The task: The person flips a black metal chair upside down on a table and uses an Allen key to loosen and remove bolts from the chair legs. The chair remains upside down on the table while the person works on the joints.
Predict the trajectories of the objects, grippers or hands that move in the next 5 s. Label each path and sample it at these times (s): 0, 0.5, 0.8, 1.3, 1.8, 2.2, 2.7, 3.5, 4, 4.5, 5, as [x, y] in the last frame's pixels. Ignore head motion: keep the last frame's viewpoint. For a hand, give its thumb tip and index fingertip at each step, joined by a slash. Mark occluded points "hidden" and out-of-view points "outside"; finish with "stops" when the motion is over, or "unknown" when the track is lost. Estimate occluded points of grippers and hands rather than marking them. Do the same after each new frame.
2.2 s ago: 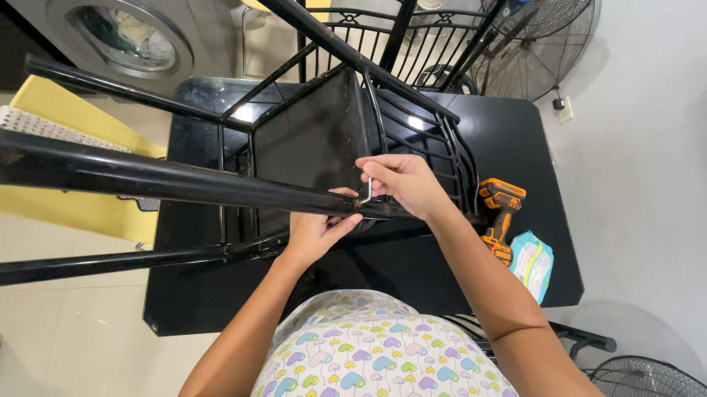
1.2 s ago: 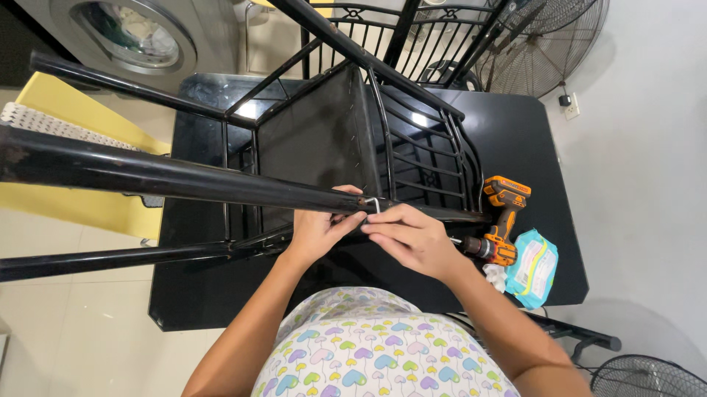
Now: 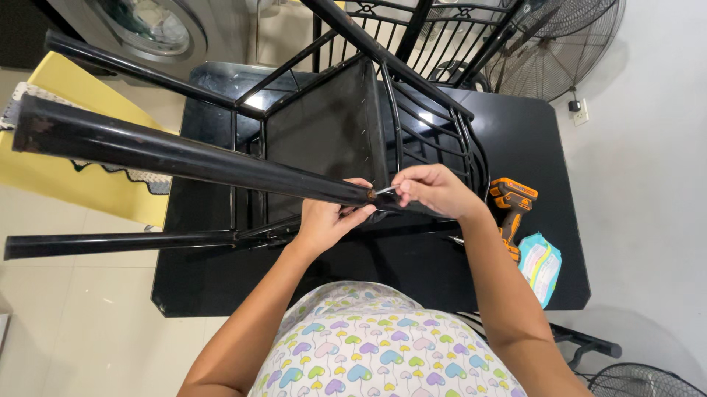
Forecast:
left hand: [372, 208]/[369, 189] [373, 206]/[368, 185] [371, 205]/[366, 185] [369, 207]/[365, 184] [370, 206]/[366, 183] [372, 207]/[366, 184] [372, 208]/[362, 194] [371, 205]/[366, 184] [369, 207]/[364, 186] [372, 210]/[359, 201] [367, 207]/[362, 185]
right hand: [405, 186]/[395, 187] [391, 156]/[377, 158] [368, 155]/[358, 160] [375, 228]/[372, 217] [404, 196]/[399, 188] [398, 160]/[386, 156] [365, 195]/[356, 184] [408, 200]/[404, 191] [398, 168]/[389, 160] [365, 193]/[359, 185] [395, 225]/[395, 217]

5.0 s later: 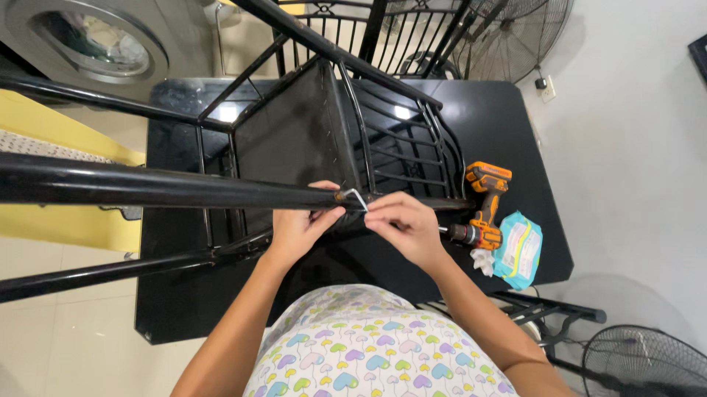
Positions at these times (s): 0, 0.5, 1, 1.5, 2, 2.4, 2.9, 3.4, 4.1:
silver Allen key: [359, 198] [359, 188] [351, 177] [356, 185] [360, 193] [357, 188] [356, 183] [358, 185] hidden
right hand: [371, 224]/[370, 216] [382, 191]/[374, 182] [356, 155]/[343, 149] [337, 224]/[331, 215] [378, 209]/[375, 201] [373, 194]/[363, 184] [364, 176]/[357, 165] [368, 167]/[352, 173] [339, 223]/[334, 212]

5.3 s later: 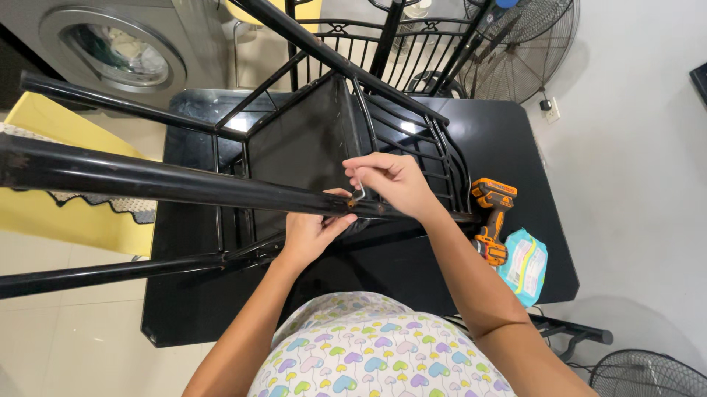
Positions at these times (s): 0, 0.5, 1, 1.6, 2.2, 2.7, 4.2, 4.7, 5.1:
silver Allen key: [361, 190] [367, 191] [372, 193] [363, 181] [365, 206] [367, 193] [386, 199] [389, 226] [388, 255]
rusty bolt: [351, 203] [352, 202] [352, 201] [352, 201] [352, 201] [351, 199] [367, 205] [368, 233] [368, 260]
left hand: [354, 217]/[348, 197] [354, 216]/[348, 195] [354, 214]/[348, 194] [355, 215]/[347, 193] [353, 213]/[346, 192] [354, 212]/[346, 190] [325, 244]/[309, 220] [361, 247]/[360, 226] [358, 263]/[357, 252]
right hand: [358, 173]/[346, 163] [361, 231]/[358, 220] [388, 200]/[384, 189] [363, 180]/[359, 157] [361, 235]/[357, 221] [384, 200]/[380, 184] [383, 207]/[383, 193] [385, 235]/[387, 221] [389, 260]/[387, 248]

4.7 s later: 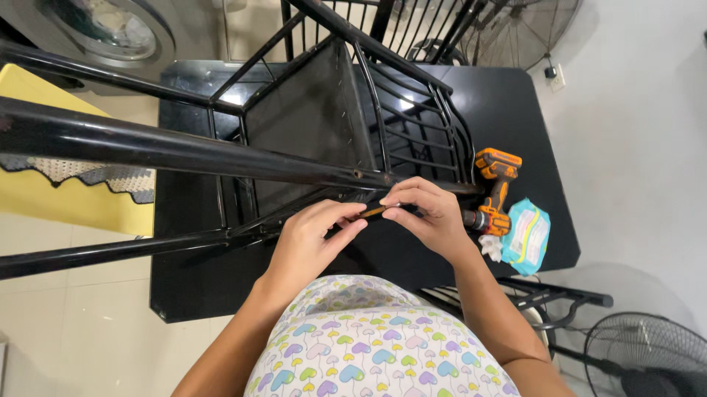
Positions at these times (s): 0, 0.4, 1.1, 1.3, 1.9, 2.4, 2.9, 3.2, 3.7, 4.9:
silver Allen key: [391, 205] [389, 235] [461, 230] [463, 225] [459, 232] [454, 231] [452, 230] [450, 229] hidden [398, 171]
rusty bolt: [372, 212] [375, 247] [430, 267] [422, 235] [407, 222] [408, 224] [409, 224] [406, 235] stops
left hand: [363, 227]/[362, 206] [359, 243]/[358, 231] [403, 268]/[400, 263] [399, 239]/[396, 237] [386, 229]/[385, 225] [388, 232]/[386, 224] [390, 233]/[389, 223] [399, 231]/[397, 214] [394, 210]/[386, 207] [381, 181]/[361, 176]
right hand: [387, 215]/[389, 200] [391, 240]/[389, 227] [460, 218]/[456, 211] [461, 211]/[456, 206] [456, 219]/[450, 217] [452, 217]/[446, 215] [449, 216]/[443, 214] [449, 215]/[443, 214] [422, 167]/[416, 166] [402, 174]/[399, 163]

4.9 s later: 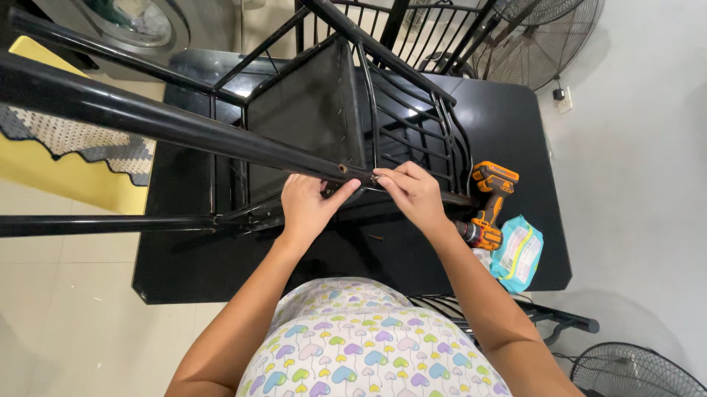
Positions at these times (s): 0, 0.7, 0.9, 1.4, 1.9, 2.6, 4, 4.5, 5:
silver Allen key: [377, 176] [381, 185] [382, 188] [385, 194] hidden hidden hidden hidden hidden
left hand: [358, 185]/[340, 178] [357, 194]/[346, 183] [357, 195]/[346, 185] [361, 197]/[349, 187] [362, 198]/[349, 185] [363, 201]/[351, 190] stops
right hand: [381, 179]/[378, 168] [378, 181]/[394, 194] [377, 183]/[391, 194] [385, 199]/[392, 193] [385, 194]/[392, 194] [376, 180]/[387, 198] [379, 197]/[389, 198] [384, 183]/[390, 203] [382, 184]/[391, 203]

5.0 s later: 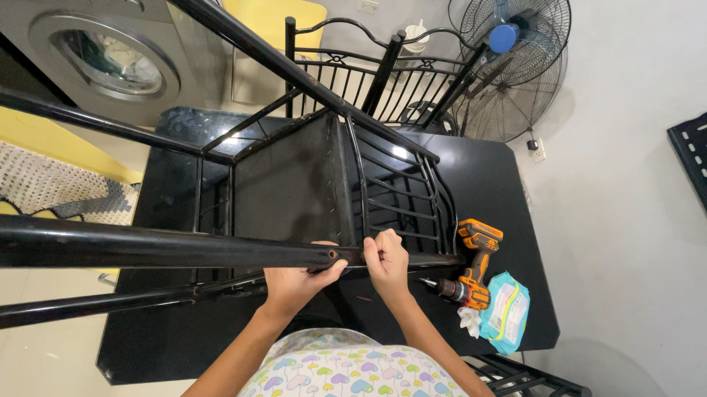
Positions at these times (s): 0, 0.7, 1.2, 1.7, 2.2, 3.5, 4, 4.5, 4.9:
right hand: [365, 238]/[374, 256] [390, 239]/[394, 258] [369, 255]/[385, 260] [370, 248]/[387, 254] [373, 248]/[388, 252] [367, 255]/[372, 248] [368, 287]/[368, 269] [389, 260]/[385, 251] [385, 234]/[379, 222]

